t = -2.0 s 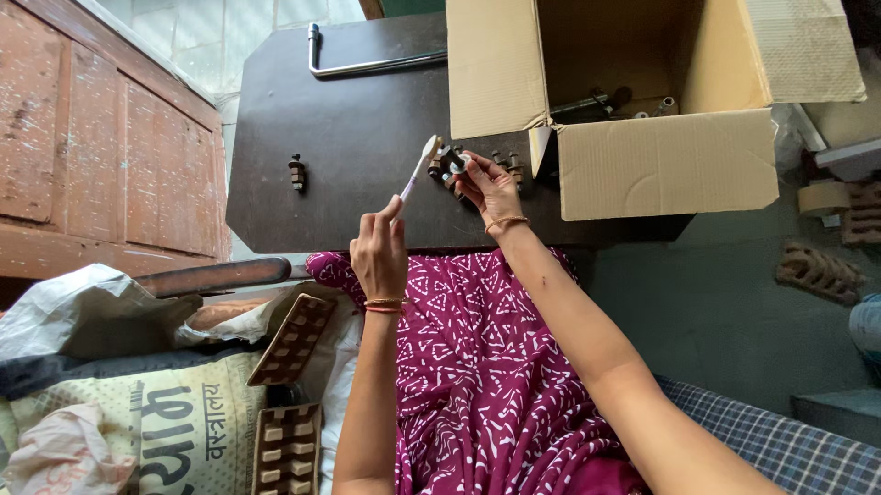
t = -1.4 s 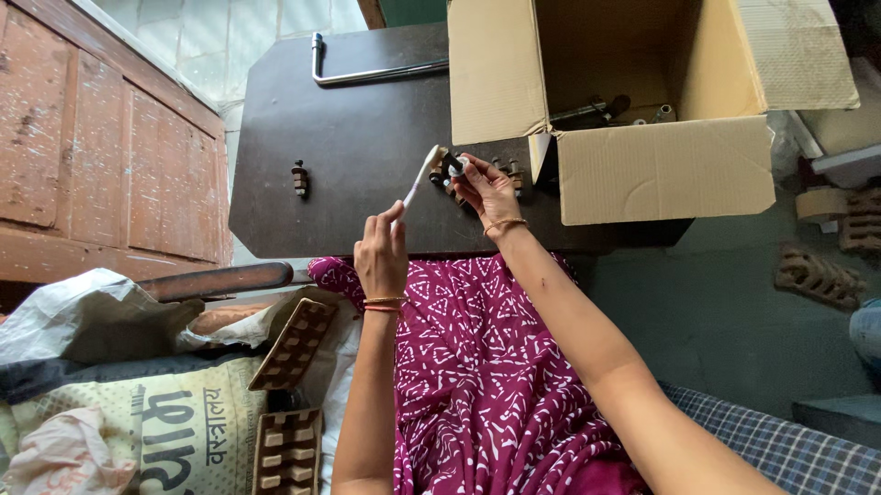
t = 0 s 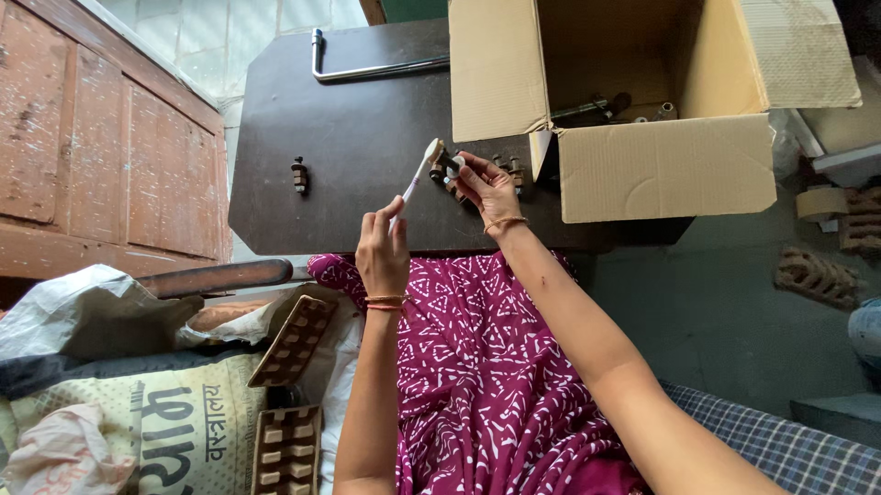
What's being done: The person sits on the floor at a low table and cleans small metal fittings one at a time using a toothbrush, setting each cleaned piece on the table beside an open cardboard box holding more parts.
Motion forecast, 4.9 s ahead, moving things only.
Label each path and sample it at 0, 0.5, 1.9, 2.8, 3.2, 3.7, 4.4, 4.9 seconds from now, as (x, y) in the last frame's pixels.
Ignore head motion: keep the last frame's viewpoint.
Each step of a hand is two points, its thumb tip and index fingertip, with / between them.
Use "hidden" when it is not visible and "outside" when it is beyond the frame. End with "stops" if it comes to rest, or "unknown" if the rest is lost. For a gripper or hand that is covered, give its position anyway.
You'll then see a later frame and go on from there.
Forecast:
white and lilac toothbrush: (414, 182) (426, 192) (428, 183) (432, 181) (431, 190) (426, 192) (421, 190) (429, 176)
left hand: (400, 216)/(395, 198) (407, 230)/(406, 206) (414, 215)/(410, 196) (416, 216)/(413, 195) (414, 225)/(412, 205) (409, 226)/(408, 207) (405, 227)/(402, 209) (414, 207)/(411, 190)
right hand: (463, 170)/(461, 156) (464, 171)/(464, 159) (457, 172)/(452, 159) (466, 165)/(455, 156) (472, 164)/(462, 155) (472, 164)/(461, 155) (481, 160)/(471, 150) (473, 153)/(464, 143)

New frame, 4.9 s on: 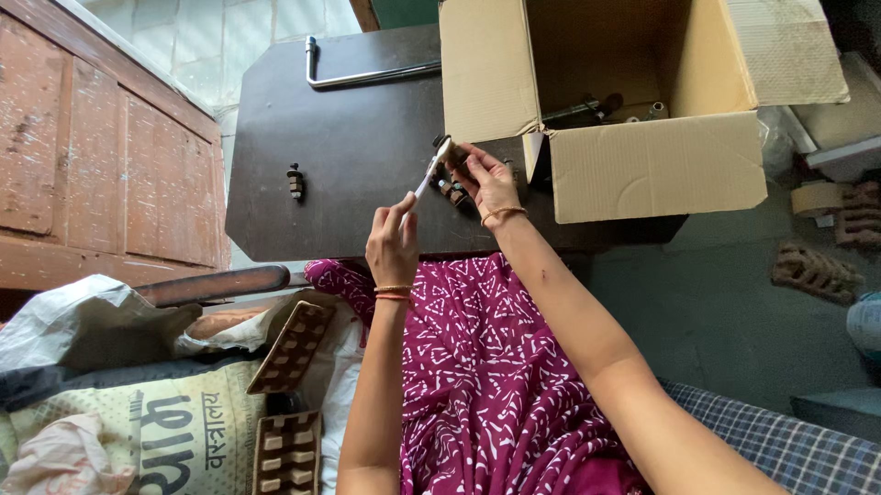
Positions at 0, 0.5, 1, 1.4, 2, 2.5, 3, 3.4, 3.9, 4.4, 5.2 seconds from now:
white and lilac toothbrush: (425, 180) (421, 185) (433, 183) (429, 189) (430, 186) (429, 190) (420, 201) (431, 187) (427, 197) (432, 200) (421, 197)
left hand: (411, 212)/(409, 194) (408, 220)/(406, 200) (416, 217)/(414, 197) (412, 223)/(411, 202) (413, 219)/(412, 201) (414, 225)/(410, 204) (407, 235)/(403, 218) (415, 224)/(412, 203) (412, 233)/(408, 214) (418, 231)/(415, 213) (408, 231)/(403, 213)
right hand: (470, 156)/(460, 147) (469, 154)/(461, 144) (460, 162)/(453, 150) (465, 159)/(456, 147) (458, 167)/(450, 156) (457, 168)/(450, 157) (469, 160)/(460, 150) (466, 163)/(450, 158) (471, 157)/(456, 148) (473, 158)/(460, 150) (464, 171)/(461, 150)

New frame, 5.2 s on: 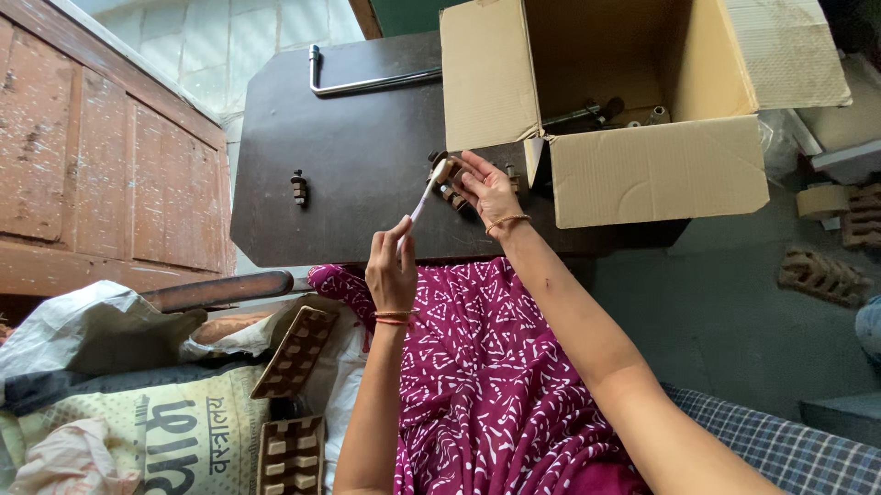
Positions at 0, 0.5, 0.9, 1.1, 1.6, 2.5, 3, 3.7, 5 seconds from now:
white and lilac toothbrush: (421, 201) (430, 199) (428, 198) (412, 186) (410, 168) (416, 182) (429, 192) (425, 158) (412, 145)
small brass valve fitting: (446, 166) (441, 175) (437, 176) (439, 175) (433, 192) (436, 182) (460, 179) (443, 182) (440, 178)
left hand: (409, 235)/(404, 217) (413, 230)/(412, 213) (411, 228)/(408, 210) (402, 226)/(392, 203) (417, 203)/(418, 194) (433, 211)/(436, 215) (417, 221)/(415, 212) (429, 193)/(425, 181) (412, 189)/(396, 163)
right hand: (465, 175)/(462, 154) (461, 182)/(471, 149) (459, 179)/(461, 151) (463, 170)/(459, 154) (445, 182)/(442, 167) (435, 194)/(430, 174) (459, 189)/(455, 166) (445, 188)/(433, 168) (450, 186)/(441, 180)

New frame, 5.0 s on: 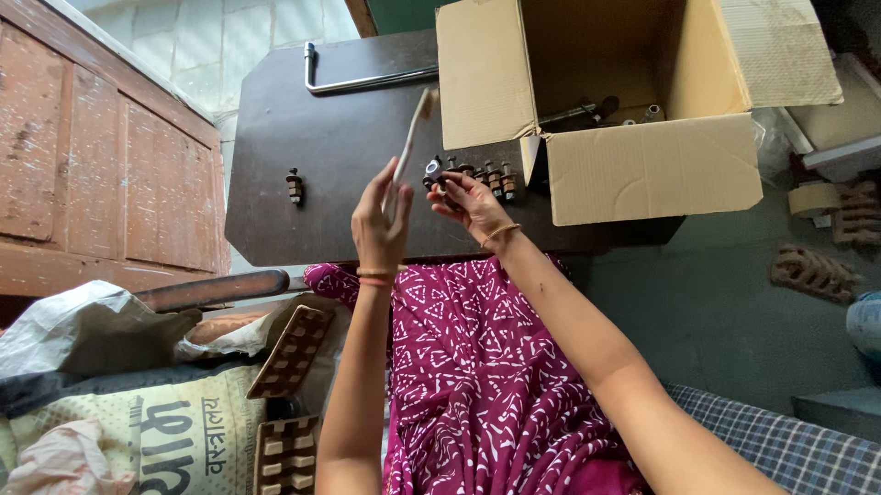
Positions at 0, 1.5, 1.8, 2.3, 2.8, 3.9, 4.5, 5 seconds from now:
white and lilac toothbrush: (409, 142) (422, 198) (424, 194) (429, 191) stops
small brass valve fitting: (436, 176) (458, 156) (448, 158) (460, 158) (453, 164) stops
left hand: (409, 186)/(393, 160) (402, 234)/(402, 207) (412, 226)/(409, 199) (412, 228)/(411, 204) (410, 223)/(418, 200) stops
right hand: (447, 184)/(438, 177) (476, 164)/(461, 151) (466, 170)/(452, 154) (476, 166)/(467, 153) (470, 168)/(458, 159) stops

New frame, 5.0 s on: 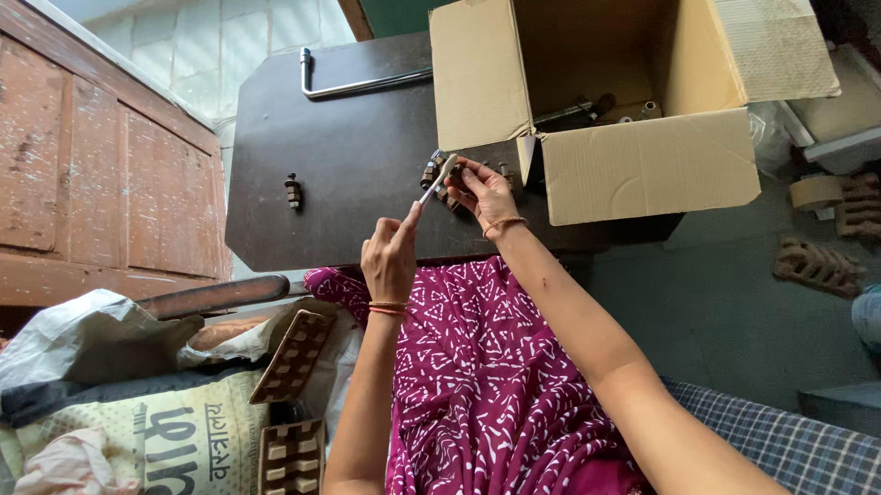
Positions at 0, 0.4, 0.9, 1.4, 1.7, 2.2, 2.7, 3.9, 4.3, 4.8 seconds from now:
white and lilac toothbrush: (428, 193) (427, 189) (432, 195) (433, 190) (432, 195) (432, 186) (420, 198) (388, 149) (370, 149) (430, 190)
small brass valve fitting: (450, 166) (450, 165) (450, 168) (449, 168) (454, 166) (453, 166) (453, 165) (426, 186) (427, 189) (453, 177)
left hand: (411, 225)/(416, 201) (408, 222)/(412, 198) (415, 227)/(419, 204) (415, 223)/(420, 199) (412, 230)/(417, 205) (411, 221)/(419, 193) (407, 230)/(397, 208) (427, 191)/(414, 177) (421, 196)/(405, 180) (420, 222)/(414, 200)
right hand: (465, 169)/(455, 161) (464, 168)/(454, 160) (465, 168)/(456, 161) (466, 170)/(457, 163) (472, 166)/(462, 159) (469, 167)/(459, 161) (470, 164)/(462, 157) (449, 177)/(431, 183) (444, 187)/(437, 185) (463, 178)/(459, 166)

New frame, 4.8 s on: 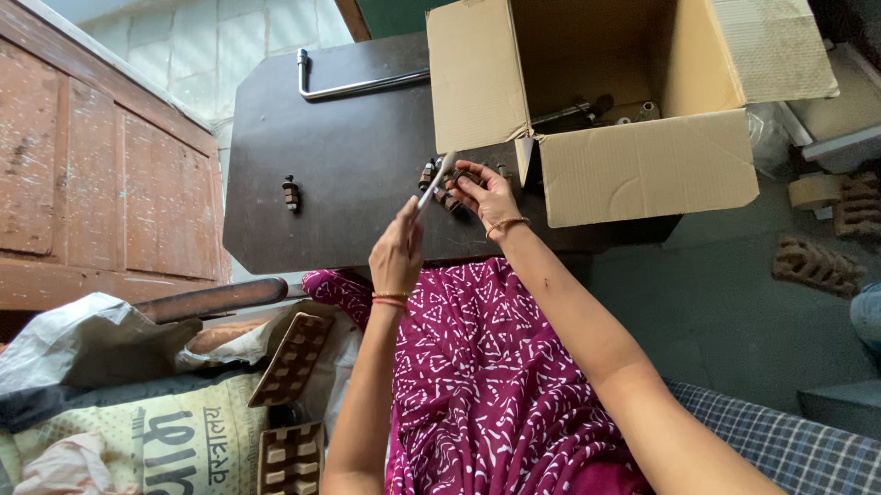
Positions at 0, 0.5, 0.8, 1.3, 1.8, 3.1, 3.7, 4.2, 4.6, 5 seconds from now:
small brass valve fitting: (452, 177) (450, 178) (448, 178) (452, 173) (452, 173) (454, 174) (456, 173) (470, 173) (477, 164) (474, 164)
right hand: (461, 178)/(457, 167) (459, 181)/(455, 169) (460, 181)/(457, 169) (463, 178)/(460, 166) (463, 178)/(460, 166) (465, 178)/(461, 168) (466, 176)/(459, 163) (481, 158)/(474, 160) (492, 153)/(489, 154) (487, 154)/(485, 155)

